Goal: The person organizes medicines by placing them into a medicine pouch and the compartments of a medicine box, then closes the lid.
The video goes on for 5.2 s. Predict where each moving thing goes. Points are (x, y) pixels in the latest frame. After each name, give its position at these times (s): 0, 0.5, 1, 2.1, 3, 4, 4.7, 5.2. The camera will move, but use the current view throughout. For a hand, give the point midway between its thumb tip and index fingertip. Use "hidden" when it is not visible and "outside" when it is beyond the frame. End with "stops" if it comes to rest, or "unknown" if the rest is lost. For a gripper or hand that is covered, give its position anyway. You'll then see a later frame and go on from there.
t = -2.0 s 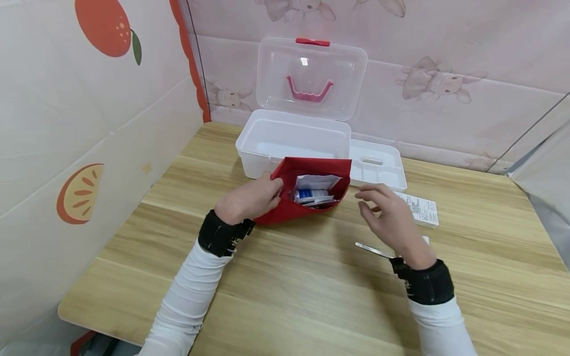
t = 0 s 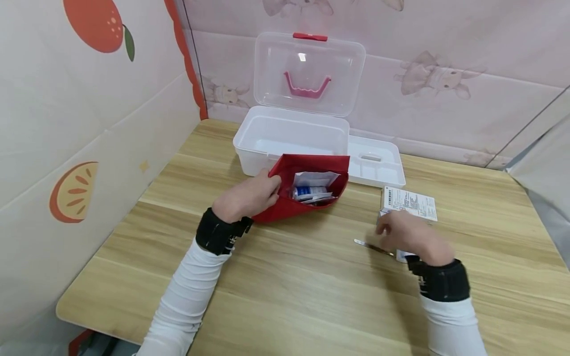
metal tweezers: (374, 247) (357, 240) (345, 239) (349, 184) (328, 194) (314, 192) (311, 188) hidden
right hand: (376, 239) (361, 241) (349, 237) (353, 187) (336, 189) (321, 186) (319, 185) (327, 181)

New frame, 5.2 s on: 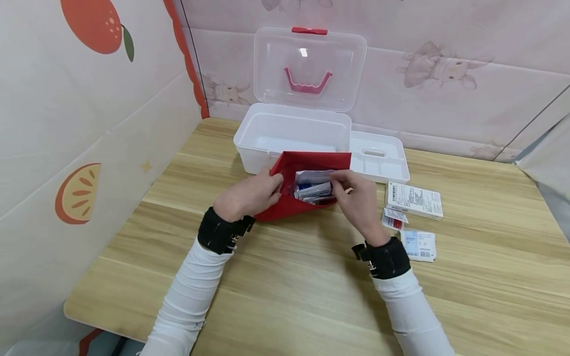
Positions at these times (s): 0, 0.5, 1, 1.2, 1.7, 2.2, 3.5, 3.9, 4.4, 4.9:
left hand: (276, 192) (276, 192) (275, 193) (276, 193) (274, 192) (277, 196) (282, 186) (283, 190) (281, 176) (278, 178)
right hand: (328, 178) (363, 167) (402, 168) (418, 171) (428, 176) (423, 177) (324, 177) (334, 179) stops

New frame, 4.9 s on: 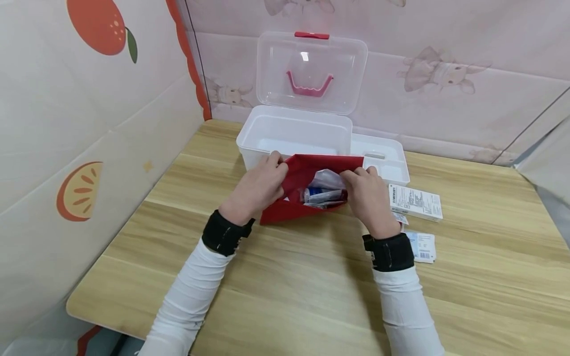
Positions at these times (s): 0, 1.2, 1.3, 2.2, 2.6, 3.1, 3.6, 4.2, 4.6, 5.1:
left hand: (281, 178) (288, 171) (289, 175) (292, 195) (291, 192) (289, 189) (291, 189) (278, 180) (281, 183) (285, 190)
right hand: (339, 178) (341, 170) (341, 168) (349, 164) (350, 166) (335, 179) (337, 175) (327, 183) (270, 212) (277, 207)

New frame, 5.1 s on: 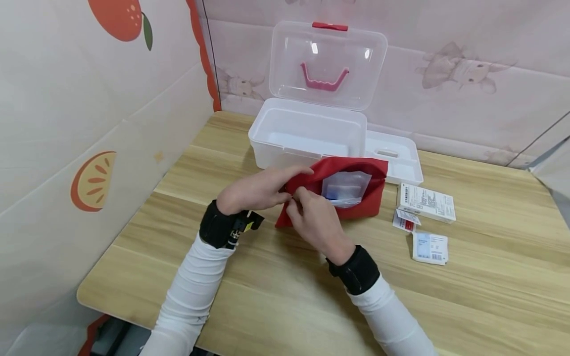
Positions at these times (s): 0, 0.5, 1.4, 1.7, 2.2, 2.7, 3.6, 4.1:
red zippered medicine pouch: (331, 191) (334, 192) (335, 192) (335, 192) (333, 189) (328, 192) (317, 190) (306, 198)
left hand: (300, 188) (304, 186) (306, 184) (305, 185) (298, 183) (304, 188) (293, 188) (289, 194)
right hand: (291, 204) (293, 205) (299, 201) (304, 201) (307, 198) (302, 201) (312, 200) (298, 202)

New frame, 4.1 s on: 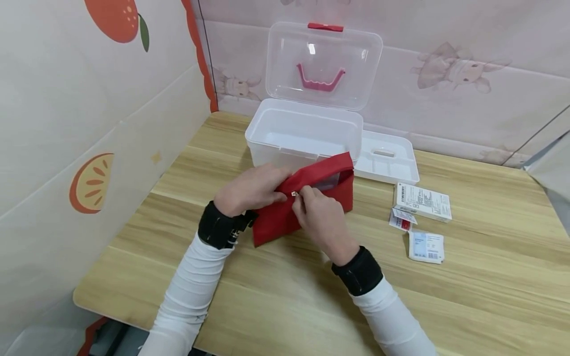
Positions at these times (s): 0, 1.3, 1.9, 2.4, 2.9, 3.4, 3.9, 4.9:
red zippered medicine pouch: (302, 198) (295, 192) (293, 191) (292, 192) (289, 193) stops
right hand: (294, 201) (292, 195) (307, 189) (303, 191) (299, 194) (305, 191) (312, 188) (319, 187)

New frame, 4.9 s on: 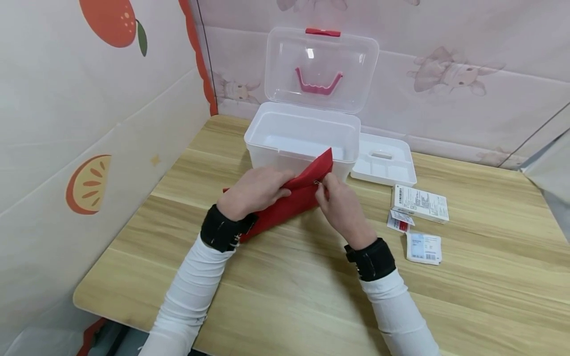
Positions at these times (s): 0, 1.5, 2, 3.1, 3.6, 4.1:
right hand: (317, 189) (324, 187) (324, 184) (334, 180) (341, 178) unknown

